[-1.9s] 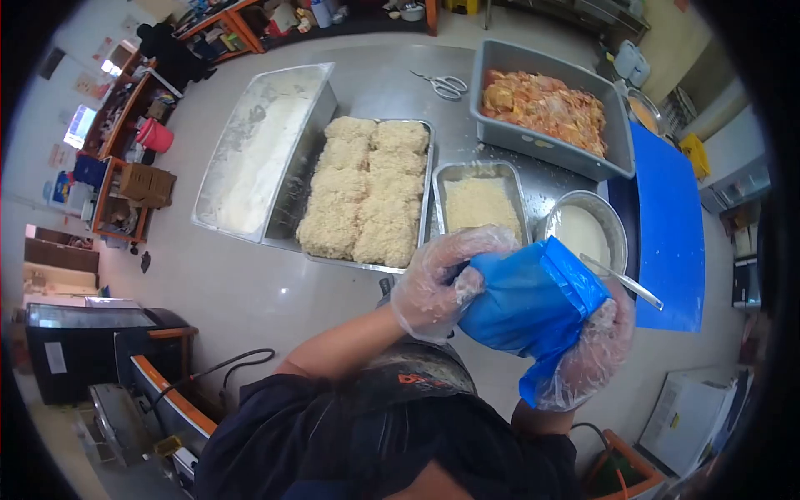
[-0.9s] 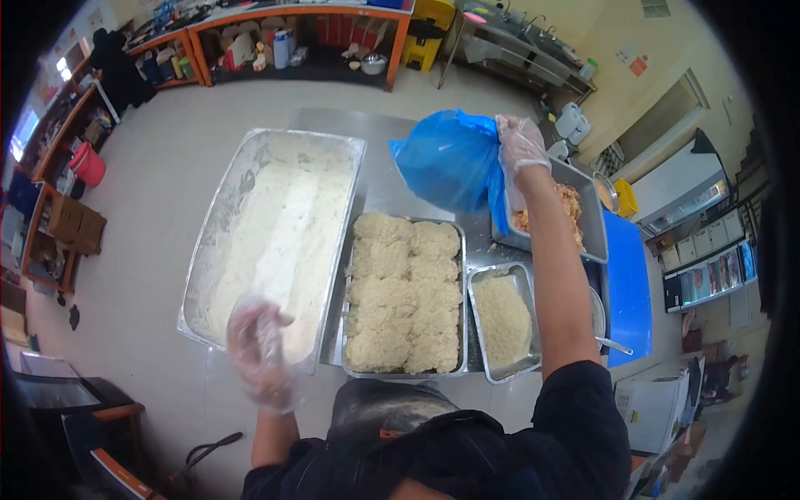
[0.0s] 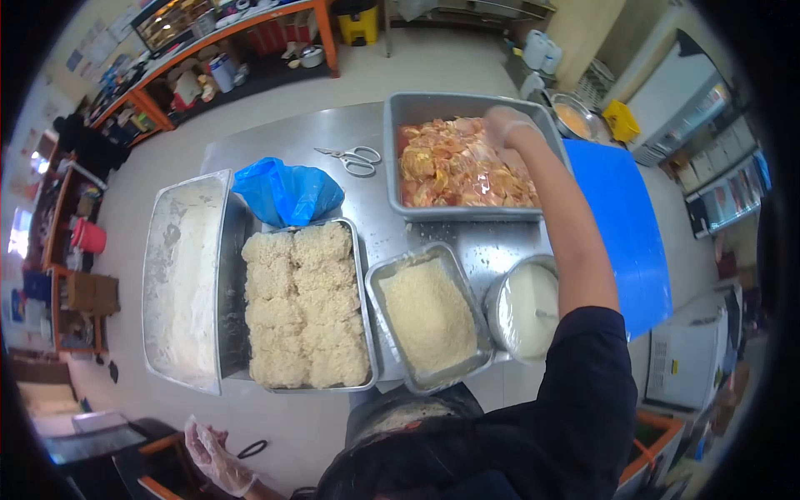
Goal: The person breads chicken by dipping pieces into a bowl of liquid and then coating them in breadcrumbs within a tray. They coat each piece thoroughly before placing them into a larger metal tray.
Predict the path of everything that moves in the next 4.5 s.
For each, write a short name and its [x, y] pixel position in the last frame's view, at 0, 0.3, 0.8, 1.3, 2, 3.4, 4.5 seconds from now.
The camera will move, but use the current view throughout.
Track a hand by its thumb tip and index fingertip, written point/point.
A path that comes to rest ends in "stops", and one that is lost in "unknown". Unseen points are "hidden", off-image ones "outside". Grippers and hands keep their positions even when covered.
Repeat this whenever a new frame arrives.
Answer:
chicken piece: hidden hidden hidden hidden [535, 167] [556, 296] hidden
left hand: [201, 432]/[191, 421] [250, 467]/[228, 459] [285, 456]/[266, 449] [288, 455]/[268, 448] [328, 378]/[312, 358] [504, 322]/[492, 299] [443, 395]/[440, 390]
right hand: [491, 133]/[493, 129] [481, 148]/[469, 131] [498, 144]/[493, 136] [508, 143]/[505, 143] [551, 166]/[544, 166] [566, 309]/[568, 302] [514, 328]/[516, 325]

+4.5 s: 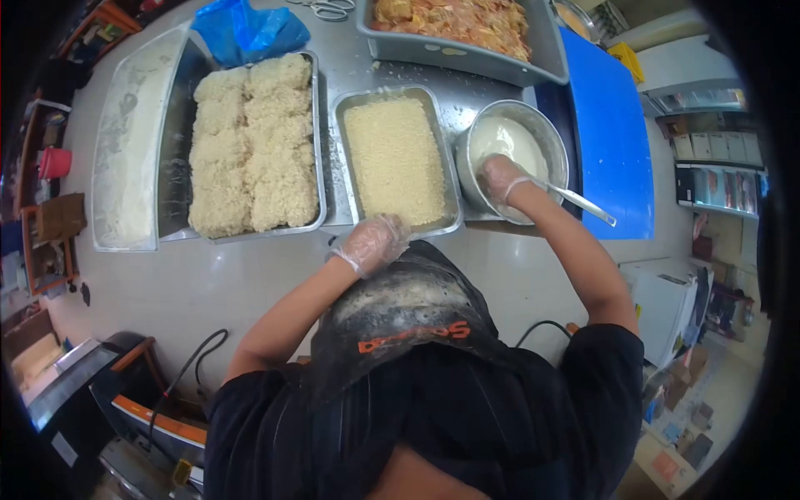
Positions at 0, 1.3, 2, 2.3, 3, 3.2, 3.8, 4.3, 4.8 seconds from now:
chicken piece: hidden [497, 153] [388, 139] [388, 139] [387, 135] [387, 133] [386, 129] [386, 122] [393, 124]
left hand: [401, 244]/[398, 238] [374, 220]/[364, 220] [382, 189]/[367, 177] [417, 198]/[396, 179] [367, 202]/[373, 178] [373, 211]/[378, 192] [381, 192]/[377, 176] [405, 187]/[384, 160] [379, 211]/[379, 186]
right hand: [487, 183]/[489, 181] [519, 154]/[525, 150] [426, 186]/[432, 184] [412, 189]/[411, 183] [369, 132]/[371, 102] [357, 151]/[363, 125] [409, 156]/[400, 131] [408, 162]/[415, 151] [358, 147]/[363, 124]

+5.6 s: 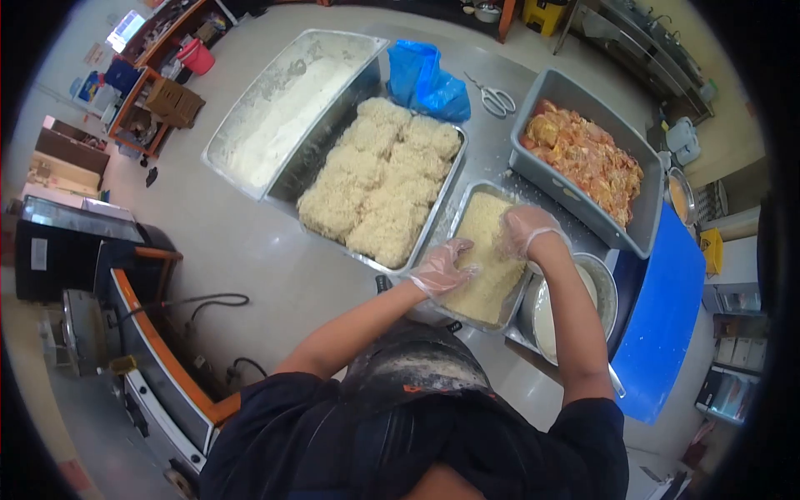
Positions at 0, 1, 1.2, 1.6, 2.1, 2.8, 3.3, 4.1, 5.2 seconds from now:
chicken piece: [506, 240] [426, 124] [438, 134] stops
chicken piece: hidden hidden hidden hidden [622, 218] [642, 205] [608, 204] [602, 282] [569, 291]
left hand: [474, 270]/[468, 241] [428, 124]/[425, 107] [441, 139]/[435, 110] [386, 173]/[378, 142] [394, 203]/[383, 170] [508, 187]/[502, 148] [624, 209]/[617, 195] [553, 235]/[560, 219] [442, 255]/[444, 244]
right hand: [509, 239]/[514, 231] [464, 200]/[475, 203] [536, 228]/[543, 230] [621, 226]/[624, 226] [617, 225]/[621, 223] [650, 207]/[649, 203] [634, 198]/[623, 180] [605, 288]/[611, 282] [565, 294]/[567, 291]

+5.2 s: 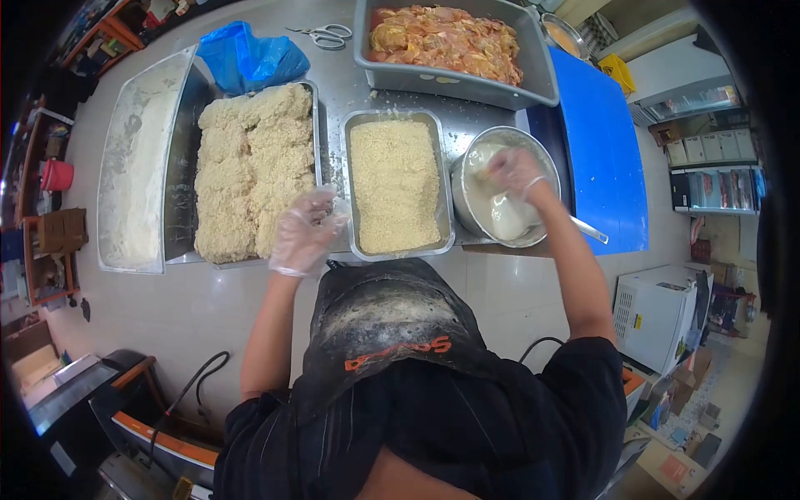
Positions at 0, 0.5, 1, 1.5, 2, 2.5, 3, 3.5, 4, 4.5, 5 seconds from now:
chicken piece: [495, 171] [504, 170] [489, 195] [380, 161] [380, 161] [386, 153] [392, 147] [397, 141] [396, 154] [403, 153] [409, 152]
left hand: [344, 212]/[340, 200] [393, 252]/[387, 247] [396, 261]/[389, 255] [372, 205]/[362, 198] [409, 215]/[385, 204] [381, 195]/[374, 171] [380, 224]/[381, 206] [381, 222]/[384, 207] [398, 228]/[385, 212] [374, 227]/[385, 210] [366, 216]/[376, 184]
right hand: [493, 177]/[493, 173] [529, 162]/[530, 156] [515, 182]/[512, 179] [431, 199]/[429, 197] [401, 205]/[408, 205] [392, 188]/[394, 170] [370, 161]/[381, 145] [413, 153]/[403, 135] [395, 213]/[410, 209] [368, 151]/[375, 123] [409, 165]/[406, 149]

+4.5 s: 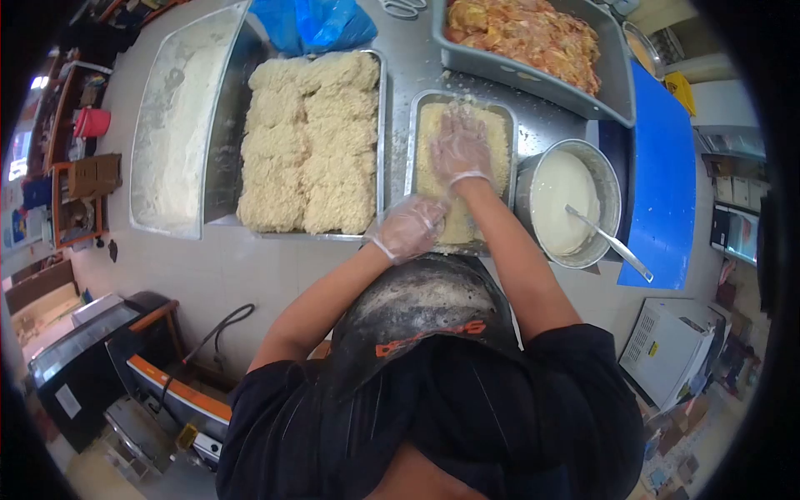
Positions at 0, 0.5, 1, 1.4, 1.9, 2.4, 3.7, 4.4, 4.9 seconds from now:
chicken piece: [470, 145] [474, 144] [451, 138] [349, 92] [313, 108] [284, 117] stops
chicken piece: hidden hidden hidden hidden hidden hidden [591, 60] [566, 192] [574, 165]
left hand: [432, 220]/[447, 204] [427, 208]/[444, 178] [455, 183]/[439, 136] [324, 107]/[306, 84] [303, 96]/[306, 96] [326, 126]/[304, 116] [261, 213]/[240, 207] [263, 176]/[246, 167] [270, 177]/[250, 166]
right hand: [437, 137]/[448, 109] [478, 161]/[477, 142] [457, 140]/[465, 119] [347, 94]/[364, 89] [437, 154]/[445, 157] [574, 54]/[572, 54] [607, 53]/[604, 46] [593, 176]/[591, 170] [580, 176]/[583, 175]

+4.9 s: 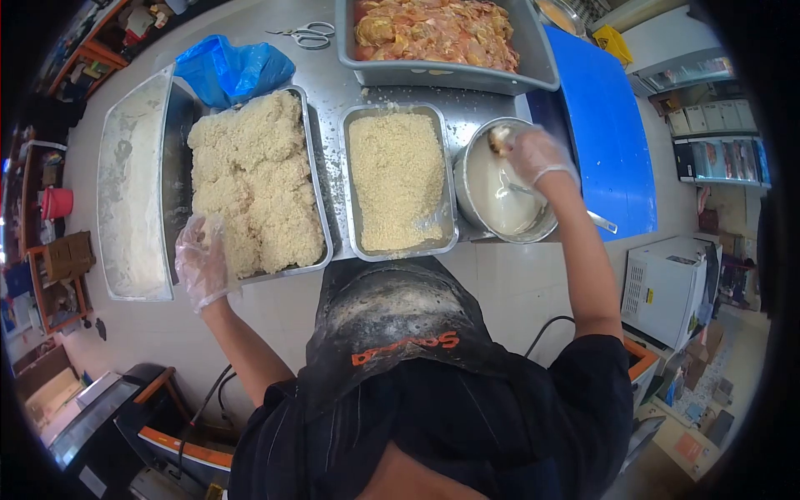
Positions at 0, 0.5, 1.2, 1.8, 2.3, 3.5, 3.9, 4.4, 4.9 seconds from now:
chicken piece: [501, 142] [500, 157] [488, 185] [386, 161] [386, 161] [388, 170] [386, 159] [388, 148] hidden
left hand: [218, 228]/[200, 221] [282, 217]/[272, 203] [388, 261]/[379, 261] [371, 205]/[364, 203] [408, 214]/[388, 199] [379, 232]/[381, 211] [375, 216]/[370, 197] [398, 207]/[378, 180] [381, 240]/[383, 220]
right hand: [508, 151]/[512, 150] [531, 152]/[530, 149] [523, 185]/[523, 176] [442, 186]/[440, 184] [409, 199]/[406, 202] [394, 179]/[393, 159] [409, 182]/[404, 159] [411, 186]/[418, 176] [355, 165]/[357, 132]

